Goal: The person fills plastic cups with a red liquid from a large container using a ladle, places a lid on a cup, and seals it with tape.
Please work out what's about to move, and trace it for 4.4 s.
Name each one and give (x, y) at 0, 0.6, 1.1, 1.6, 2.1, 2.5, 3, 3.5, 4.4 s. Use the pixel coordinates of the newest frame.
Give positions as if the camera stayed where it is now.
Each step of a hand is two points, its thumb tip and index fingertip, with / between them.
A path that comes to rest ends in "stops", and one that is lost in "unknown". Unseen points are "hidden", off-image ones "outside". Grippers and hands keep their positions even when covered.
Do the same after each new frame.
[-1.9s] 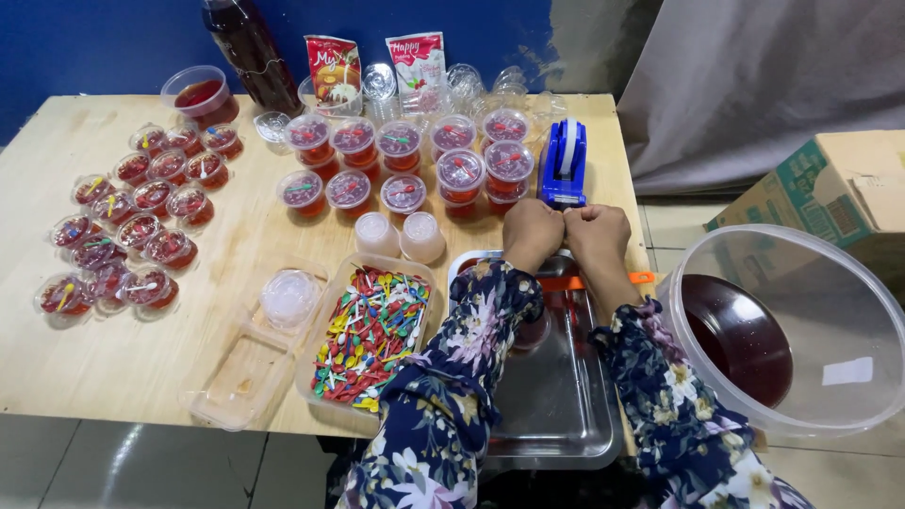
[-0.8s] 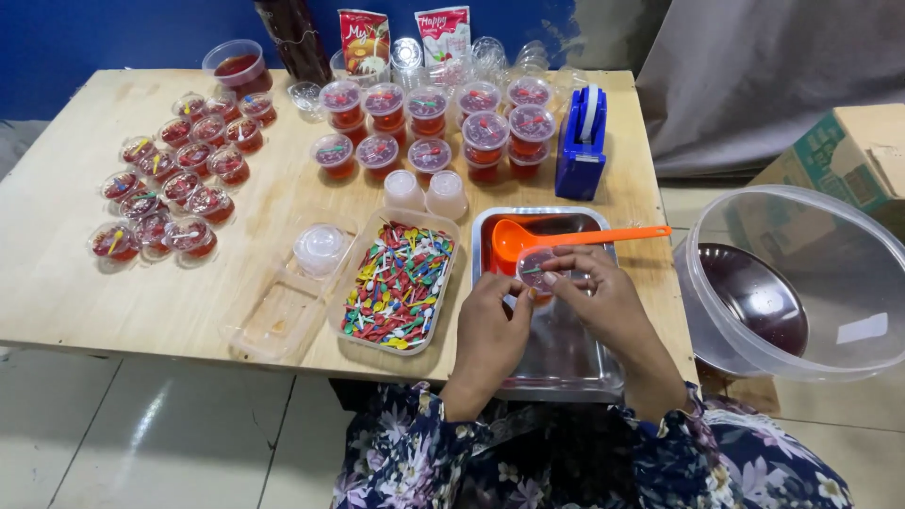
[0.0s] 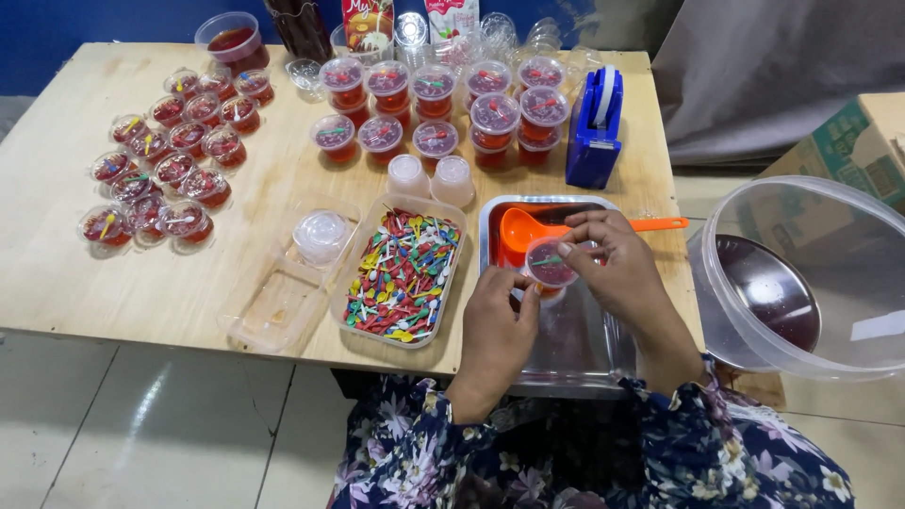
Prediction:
left hand: (533, 284)/(532, 287) (530, 295)/(536, 271) (532, 298)/(539, 276) (532, 296)/(537, 275) (521, 274)/(534, 247) (516, 275)/(535, 252) (514, 274)/(537, 256) (517, 276)/(540, 268) (515, 273)/(540, 252)
right hand: (558, 248)/(559, 245) (549, 252)/(549, 251) (543, 257)/(544, 253) (546, 246)/(548, 240) (548, 258)/(552, 248) (545, 269)/(550, 262) (544, 249)/(554, 244) (541, 252)/(549, 246) (543, 267)/(552, 259)

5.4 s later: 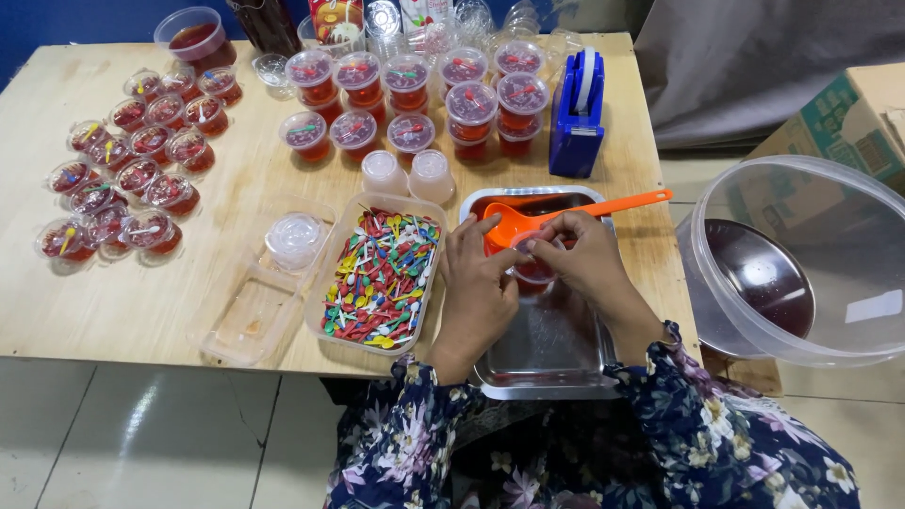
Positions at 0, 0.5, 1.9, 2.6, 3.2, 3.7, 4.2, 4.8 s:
right hand: (528, 249)/(538, 243) (533, 255)/(541, 247) (534, 242)/(545, 236) (535, 269)/(543, 260) (526, 251)/(539, 245) (534, 248)/(543, 245) (534, 266)/(542, 260) (522, 252)/(534, 247)

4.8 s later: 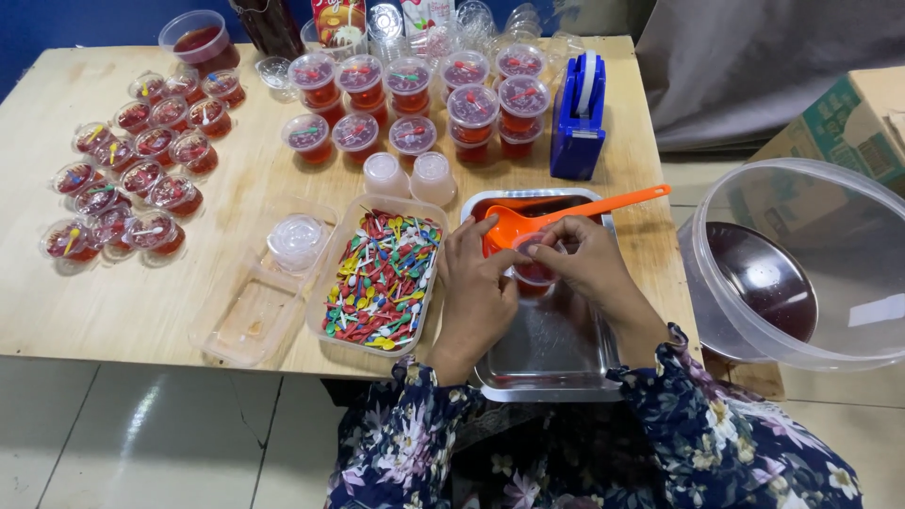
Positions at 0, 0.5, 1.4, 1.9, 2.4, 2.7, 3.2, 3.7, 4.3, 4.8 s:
lidded cup of red liquid with green spoon: (534, 267) (537, 267) (535, 265) (539, 262) (539, 262) (532, 235) (427, 115) (399, 111) stops
left hand: (502, 278)/(527, 264) (502, 278)/(523, 258) (499, 276)/(519, 247) (511, 276)/(520, 231) (529, 279)/(517, 237) (519, 249)/(514, 207) (402, 103)/(408, 84) (382, 84)/(389, 86) (384, 87)/(389, 87) (399, 136)/(401, 134)
right hand: (522, 254)/(535, 249) (534, 249)/(542, 245) (537, 259)/(544, 253) (556, 238)/(555, 229) (561, 250)/(556, 234) (559, 229)/(558, 213) (458, 110)/(453, 96) (421, 117)/(415, 108) (429, 119)/(424, 103) (465, 152)/(447, 143)

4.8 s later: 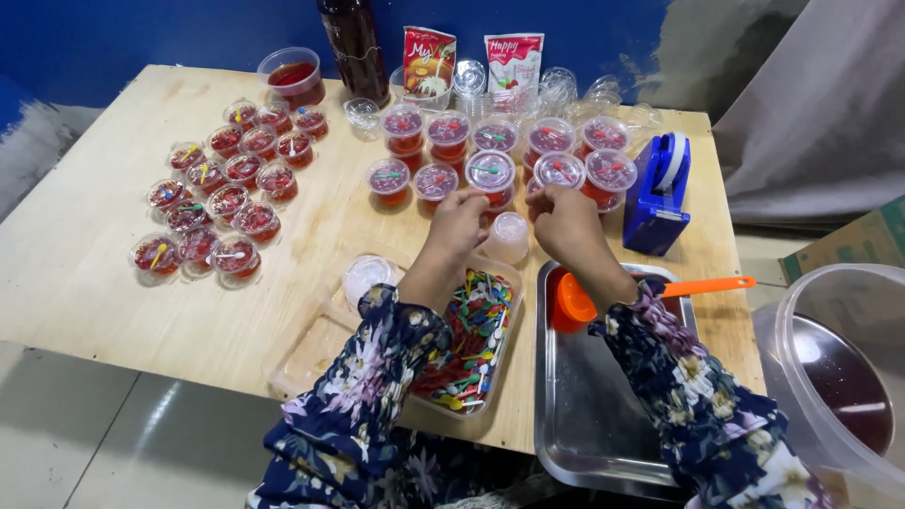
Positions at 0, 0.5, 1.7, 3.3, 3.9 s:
clear plastic cup without lid: (508, 233) (508, 233) (605, 330) (598, 317) (607, 322)
orange plastic ladle: (656, 290) (656, 290) (656, 290) hidden (829, 369)
left hand: (487, 202)/(485, 196) (505, 208)/(497, 200) (630, 364)/(597, 352) (609, 357)/(589, 288) (618, 361)/(602, 288)
right hand: (544, 220)/(525, 208) (534, 234)/(524, 211) (712, 341)/(723, 310) unknown

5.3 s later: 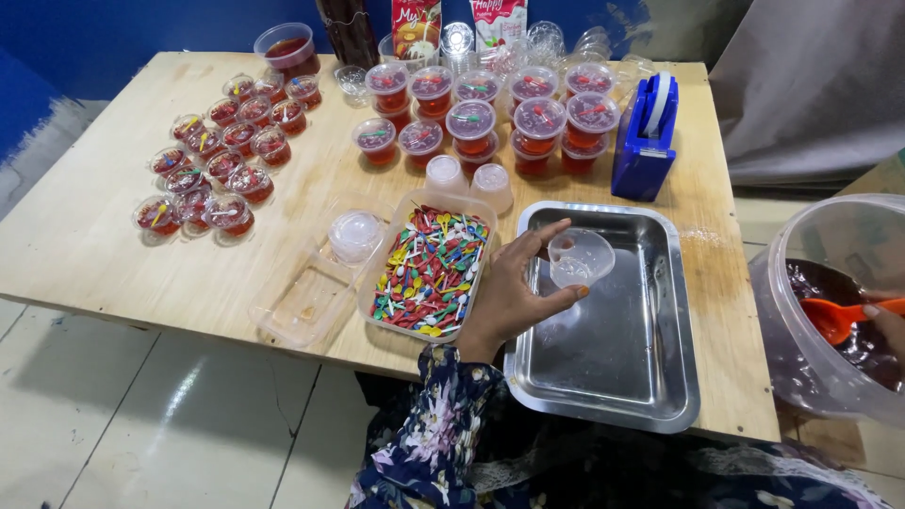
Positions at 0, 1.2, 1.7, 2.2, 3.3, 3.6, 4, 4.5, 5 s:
clear plastic cup without lid: (580, 259) (578, 258) (581, 260) (581, 259) (585, 255) (596, 241) (580, 222) (580, 231) (580, 236)
orange plastic ladle: (868, 312) (846, 330) (829, 303) (845, 328) (831, 322) (830, 313) (851, 313) (846, 316) outside
left hand: (584, 292)/(568, 220) (582, 289)/(568, 219) (585, 291)/(570, 223) (586, 290)/(570, 222) (590, 285)/(575, 218) (600, 271)/(585, 204) (589, 251)/(568, 184) (588, 259)/(569, 195) (589, 269)/(563, 195)
right hand: (863, 310)/(858, 299) (841, 323)/(838, 314) (845, 301)/(833, 289) (846, 318)/(842, 312) (836, 316)/(828, 304) (837, 313)/(827, 304) (855, 310)/(852, 300) (866, 308)/(859, 304) outside

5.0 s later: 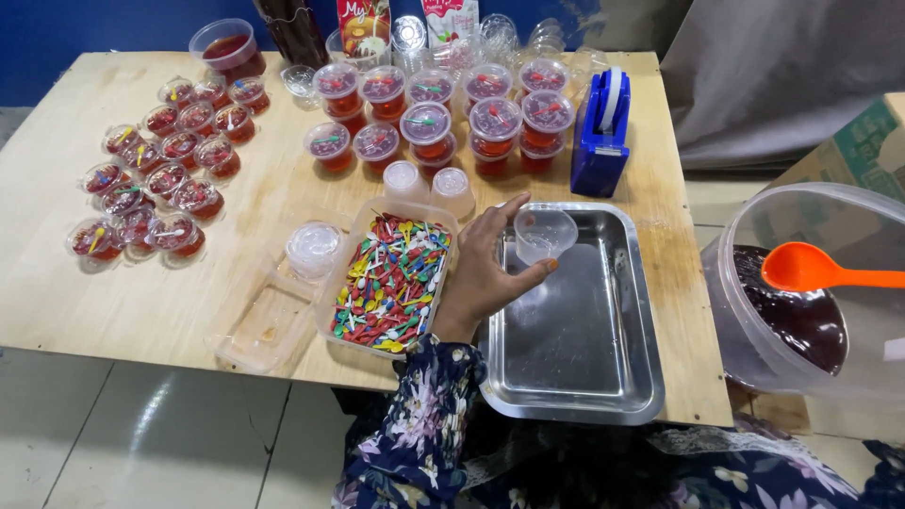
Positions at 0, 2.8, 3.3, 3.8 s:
orange plastic ladle: (855, 277) hidden hidden (714, 209)

